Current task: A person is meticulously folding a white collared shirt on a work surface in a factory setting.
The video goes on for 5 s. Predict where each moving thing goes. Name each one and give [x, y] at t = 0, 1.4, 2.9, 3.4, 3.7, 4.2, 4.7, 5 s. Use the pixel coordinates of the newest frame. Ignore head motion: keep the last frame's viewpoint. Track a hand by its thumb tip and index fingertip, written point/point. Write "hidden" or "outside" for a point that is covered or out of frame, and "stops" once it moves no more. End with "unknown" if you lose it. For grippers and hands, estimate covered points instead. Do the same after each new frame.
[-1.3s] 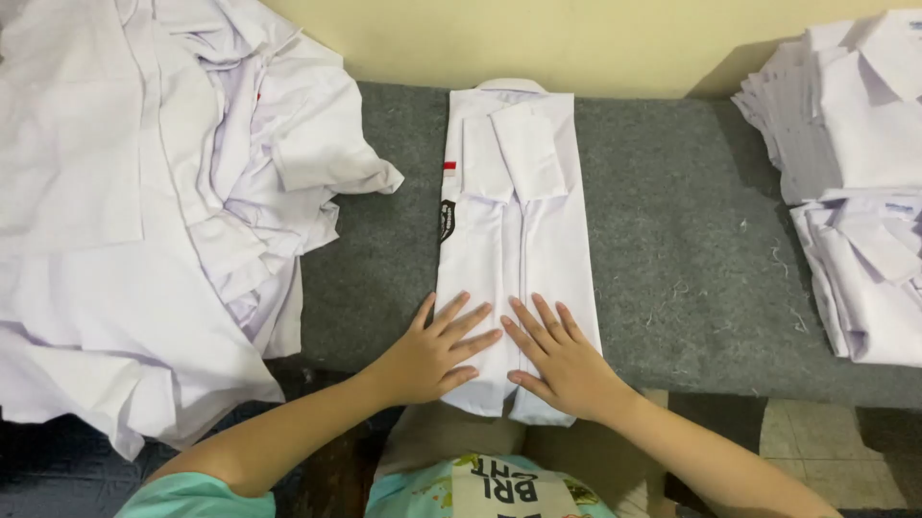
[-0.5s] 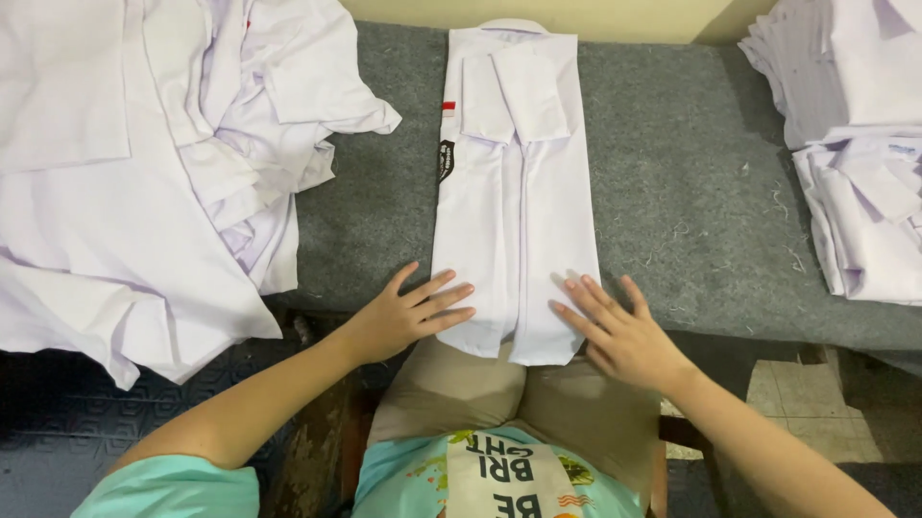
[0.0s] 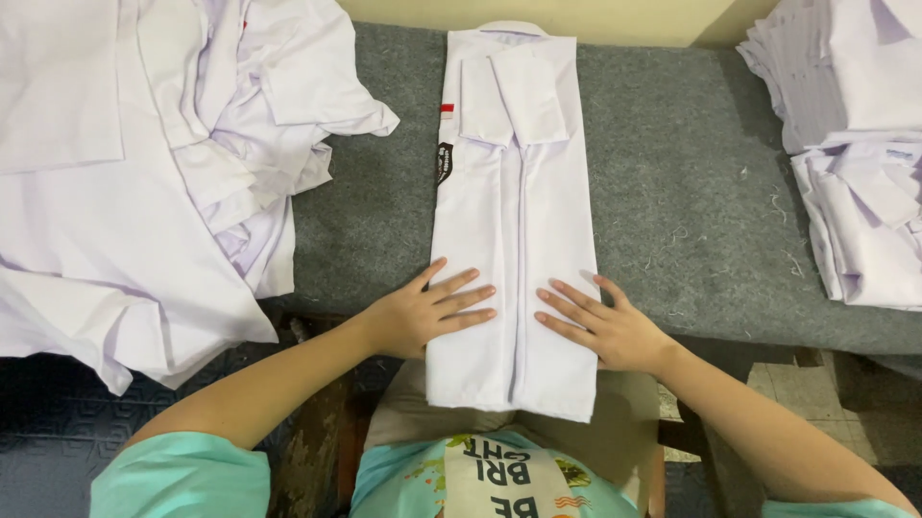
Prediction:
white collared shirt with black and red patches: [513, 209] [513, 157] stops
left hand: [456, 342]/[494, 316] [455, 173]/[459, 205] [434, 277]/[426, 232] [434, 281]/[432, 243] [477, 298]/[482, 262] [515, 277]/[519, 234] [497, 265]/[494, 233] [516, 281]/[511, 239]
right hand: [561, 354]/[535, 316] [565, 195]/[560, 219] [592, 290]/[601, 268] [589, 293]/[600, 267] [574, 285]/[582, 254] [522, 277]/[525, 236] stops

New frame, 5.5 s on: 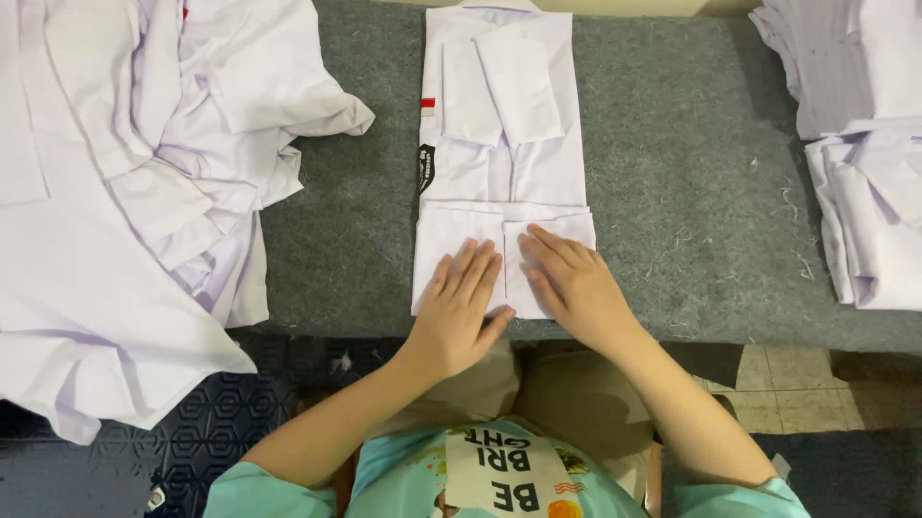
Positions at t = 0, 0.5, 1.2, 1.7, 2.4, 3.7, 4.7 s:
left hand: [515, 312]/[500, 257] [512, 312]/[505, 261] [515, 319]/[522, 275] [495, 300]/[505, 280] [505, 320]/[499, 312] [501, 311]/[503, 299] [493, 306]/[502, 264]
right hand: [530, 275]/[521, 243] [516, 240]/[517, 230] [545, 252]/[541, 243] [535, 318]/[532, 305] [522, 325]/[515, 314] [517, 310]/[521, 302] [504, 307]/[521, 313]

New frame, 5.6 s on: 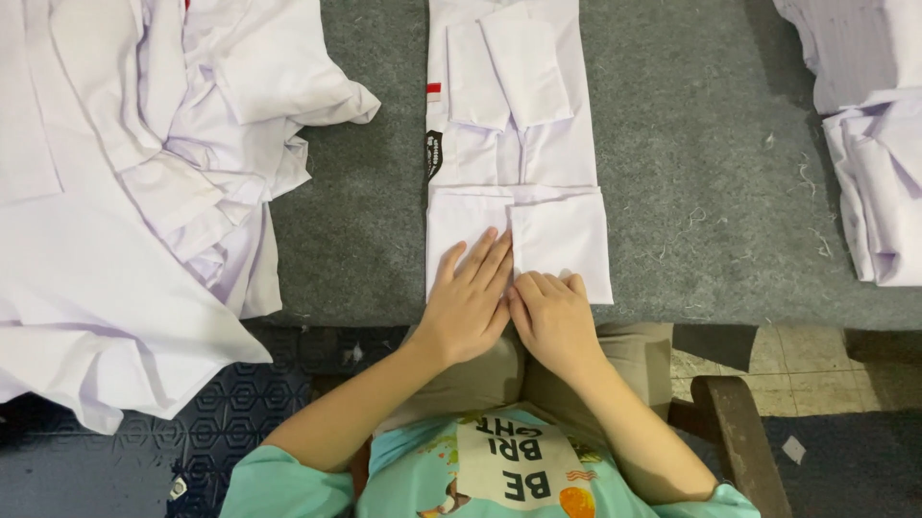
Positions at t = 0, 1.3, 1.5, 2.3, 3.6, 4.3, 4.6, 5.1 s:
left hand: [509, 297]/[515, 249] [435, 194]/[436, 172] [443, 194]/[438, 188] [430, 198]/[427, 179] [449, 199]/[446, 183] [526, 265]/[517, 213] [528, 267]/[519, 215] [483, 217]/[475, 185]
right hand: [513, 292]/[518, 300] [591, 204]/[590, 180] [588, 196]/[589, 181] [603, 188]/[605, 181] [603, 188]/[606, 180] [540, 246]/[559, 207] [537, 244]/[578, 201] [503, 274]/[515, 219]

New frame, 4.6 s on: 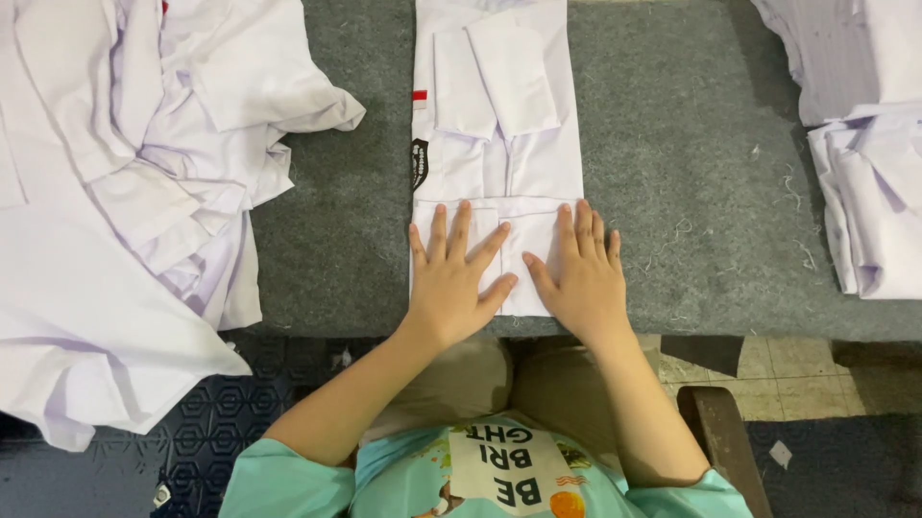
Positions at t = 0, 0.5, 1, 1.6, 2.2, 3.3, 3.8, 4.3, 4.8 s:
left hand: [514, 279]/[506, 226] [468, 228]/[461, 195] [426, 210]/[417, 186] [521, 304]/[495, 244] [510, 297]/[501, 242] [513, 312]/[534, 272] [534, 305]/[536, 260] [541, 320]/[537, 258] [437, 217]/[436, 192]
right hand: [523, 256]/[565, 212] [488, 287]/[501, 231] [476, 283]/[486, 237] [512, 239]/[507, 225] [511, 224]/[512, 215] [552, 274]/[565, 237] [535, 286]/[539, 240] [558, 234]/[579, 198] [459, 318]/[461, 262]

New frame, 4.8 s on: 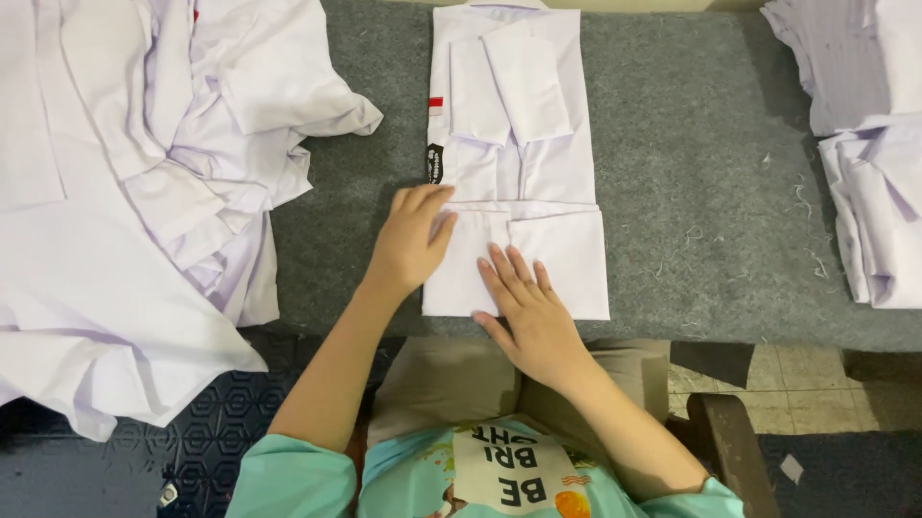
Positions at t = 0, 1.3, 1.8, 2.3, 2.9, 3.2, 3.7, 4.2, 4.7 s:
left hand: [454, 219]/[454, 195] [471, 208]/[462, 208] [454, 199]/[451, 203] [456, 200]/[456, 199] [453, 197]/[453, 196] [448, 191]/[450, 196] [447, 184]/[448, 184] [412, 174]/[397, 169] [442, 208]/[440, 200]
right hand: [476, 318]/[479, 263] [472, 320]/[478, 263] [472, 319]/[479, 263] [473, 318]/[478, 263] [472, 318]/[479, 261] [473, 318]/[478, 262] [472, 319]/[478, 262] [496, 309]/[494, 254] [597, 211]/[603, 197]

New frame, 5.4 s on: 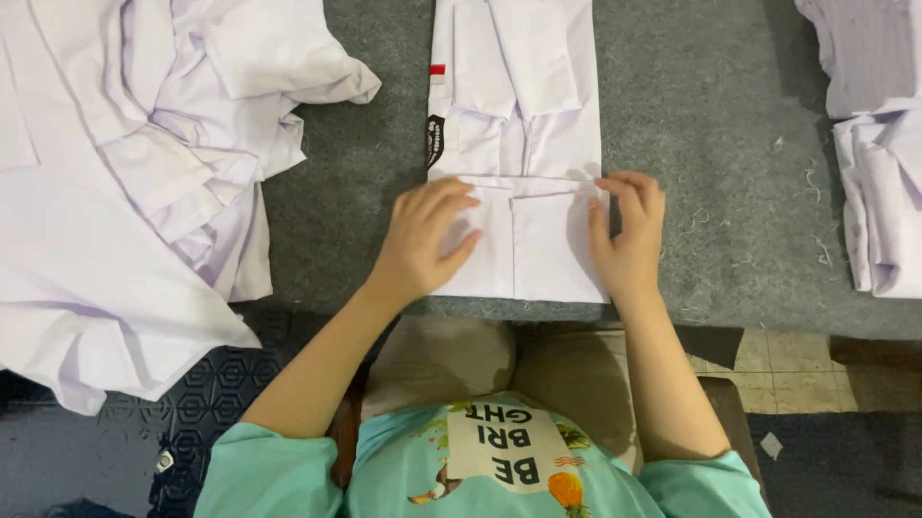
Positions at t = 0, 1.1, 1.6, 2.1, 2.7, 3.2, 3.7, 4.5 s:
left hand: [479, 238]/[479, 207] [523, 326]/[544, 272] [509, 283]/[517, 241] [510, 304]/[506, 295] [513, 298]/[512, 293] [513, 295]/[513, 296] [506, 309]/[510, 301] [533, 328]/[559, 285]
right hand: [596, 203]/[598, 186] [535, 202]/[540, 200] [554, 248]/[546, 230] [520, 299]/[519, 285] [521, 293]/[519, 284] [522, 294]/[519, 291] [522, 301]/[526, 278] [528, 203]/[530, 201]

